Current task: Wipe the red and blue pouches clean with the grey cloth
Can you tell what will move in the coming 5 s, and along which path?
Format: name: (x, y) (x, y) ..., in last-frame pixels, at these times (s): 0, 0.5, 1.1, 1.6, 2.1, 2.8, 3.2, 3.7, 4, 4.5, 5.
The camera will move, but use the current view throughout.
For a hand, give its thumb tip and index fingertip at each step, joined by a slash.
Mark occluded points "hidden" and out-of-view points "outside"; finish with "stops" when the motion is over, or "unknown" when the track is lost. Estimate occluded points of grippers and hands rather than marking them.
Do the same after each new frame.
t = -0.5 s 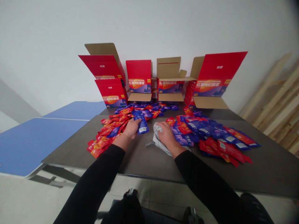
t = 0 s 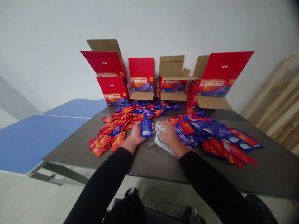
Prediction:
grey cloth: (160, 137) (156, 145) (161, 139) (166, 137) (157, 142) (158, 141) (163, 136) (164, 136) (163, 136) (157, 146) (160, 140)
blue pouch: (146, 127) (151, 124) (153, 133) (154, 134) (149, 127) (153, 134) (154, 135) (149, 126) (146, 124) (152, 126) (153, 136)
left hand: (142, 121)/(150, 121) (147, 120)/(157, 123) (154, 124)/(161, 129) (153, 124)/(160, 129) (149, 120)/(154, 125) (158, 127)/(159, 130) (159, 126)/(158, 134) (150, 123)/(155, 124) (147, 122)/(148, 120) (151, 121)/(158, 122) (157, 126)/(159, 127)
right hand: (162, 131)/(156, 124) (155, 140)/(147, 138) (162, 132)/(154, 127) (167, 127)/(162, 121) (158, 137)/(149, 131) (159, 134)/(151, 129) (164, 128)/(160, 122) (166, 125)/(164, 121) (165, 127)/(162, 121) (158, 140)/(149, 138) (162, 133)/(155, 128)

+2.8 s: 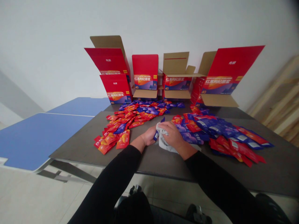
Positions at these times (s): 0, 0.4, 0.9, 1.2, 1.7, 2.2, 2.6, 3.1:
grey cloth: (163, 139) (168, 134) (169, 134) (168, 134) (163, 144) (165, 138) (169, 135) (162, 138)
blue pouch: (158, 132) (159, 132) (154, 124) (151, 122) (157, 124) (158, 134) (158, 133) (153, 127)
left hand: (163, 125)/(163, 128) (164, 124)/(163, 132) (154, 121)/(160, 122) (151, 120)/(152, 118) (156, 119)/(162, 120) (162, 124)/(163, 125) (163, 127)/(164, 127) (152, 117)/(158, 123)
right hand: (164, 132)/(156, 127) (169, 126)/(164, 120) (171, 123)/(169, 118) (170, 125)/(167, 119) (163, 138)/(154, 136) (167, 131)/(159, 126) (170, 126)/(166, 121) (165, 133)/(159, 126)

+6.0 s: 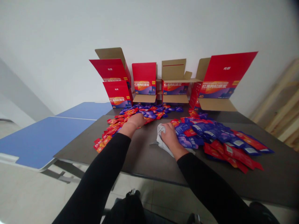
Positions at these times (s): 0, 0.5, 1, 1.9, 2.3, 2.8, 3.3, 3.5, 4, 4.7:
grey cloth: (162, 139) (161, 138) (161, 138) (156, 148) (159, 143) (164, 138) (158, 140) (153, 147) (156, 142) (164, 137)
blue pouch: hidden hidden hidden (147, 126) (149, 133) (151, 135) (146, 130) (146, 127) (148, 139) (149, 133)
right hand: (163, 131)/(160, 125) (164, 131)/(160, 126) (164, 131)/(159, 125) (156, 143)/(147, 140) (160, 137)/(152, 132) (165, 131)/(160, 124) (161, 135)/(155, 128) (154, 142)/(145, 138) (157, 137)/(149, 131) (166, 128)/(164, 123)

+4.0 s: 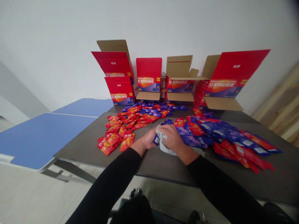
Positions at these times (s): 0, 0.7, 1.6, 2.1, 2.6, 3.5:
grey cloth: (163, 141) (171, 136) (163, 147) (168, 139) (165, 138) (163, 141)
blue pouch: (157, 138) (159, 132) (157, 127) (158, 137) (156, 132) (156, 139)
left hand: (161, 127)/(166, 132) (160, 127)/(165, 129) (155, 120)/(163, 123) (161, 126)/(165, 131) (156, 122)/(161, 127) (163, 126)/(164, 132)
right hand: (165, 136)/(156, 130) (173, 126)/(170, 121) (164, 141)/(154, 139) (169, 133)/(162, 127) (169, 134)/(162, 126) (165, 136)/(157, 129)

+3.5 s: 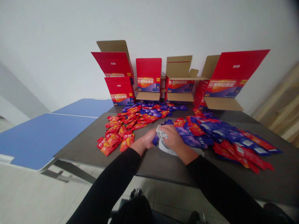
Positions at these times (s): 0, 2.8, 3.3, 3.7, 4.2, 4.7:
blue pouch: (156, 139) (172, 119) stops
blue pouch: hidden hidden (157, 115) (156, 110) (155, 103) (154, 118)
left hand: (163, 126)/(164, 132) (159, 116)/(159, 115) (158, 120)/(158, 113) unknown
right hand: (165, 136)/(157, 129) (166, 132)/(162, 127) stops

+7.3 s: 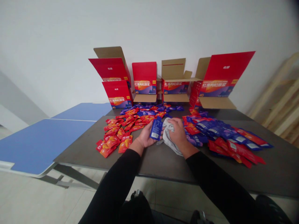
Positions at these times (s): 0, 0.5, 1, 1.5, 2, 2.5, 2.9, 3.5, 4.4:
grey cloth: (168, 136) (160, 146) (166, 138) (169, 137) (163, 142) (164, 143) (168, 138) (162, 139) (166, 138)
blue pouch: (156, 128) (156, 126) (159, 134) (158, 130) (153, 127) (158, 131) (159, 137) (154, 130) (158, 136)
left hand: (153, 121)/(161, 125) (156, 123)/(158, 130) (162, 127)/(165, 132) (158, 127)/(160, 129) (153, 122)/(157, 121) (159, 124)/(162, 124) (164, 129)/(166, 129) (153, 121)/(161, 125) (159, 123)/(165, 133)
right hand: (170, 129)/(166, 122) (159, 140)/(150, 140) (168, 130)/(162, 124) (172, 128)/(168, 121) (165, 135)/(158, 130) (165, 136)/(156, 132) (169, 130)/(164, 124) (165, 136)/(157, 131) (168, 130)/(163, 124)

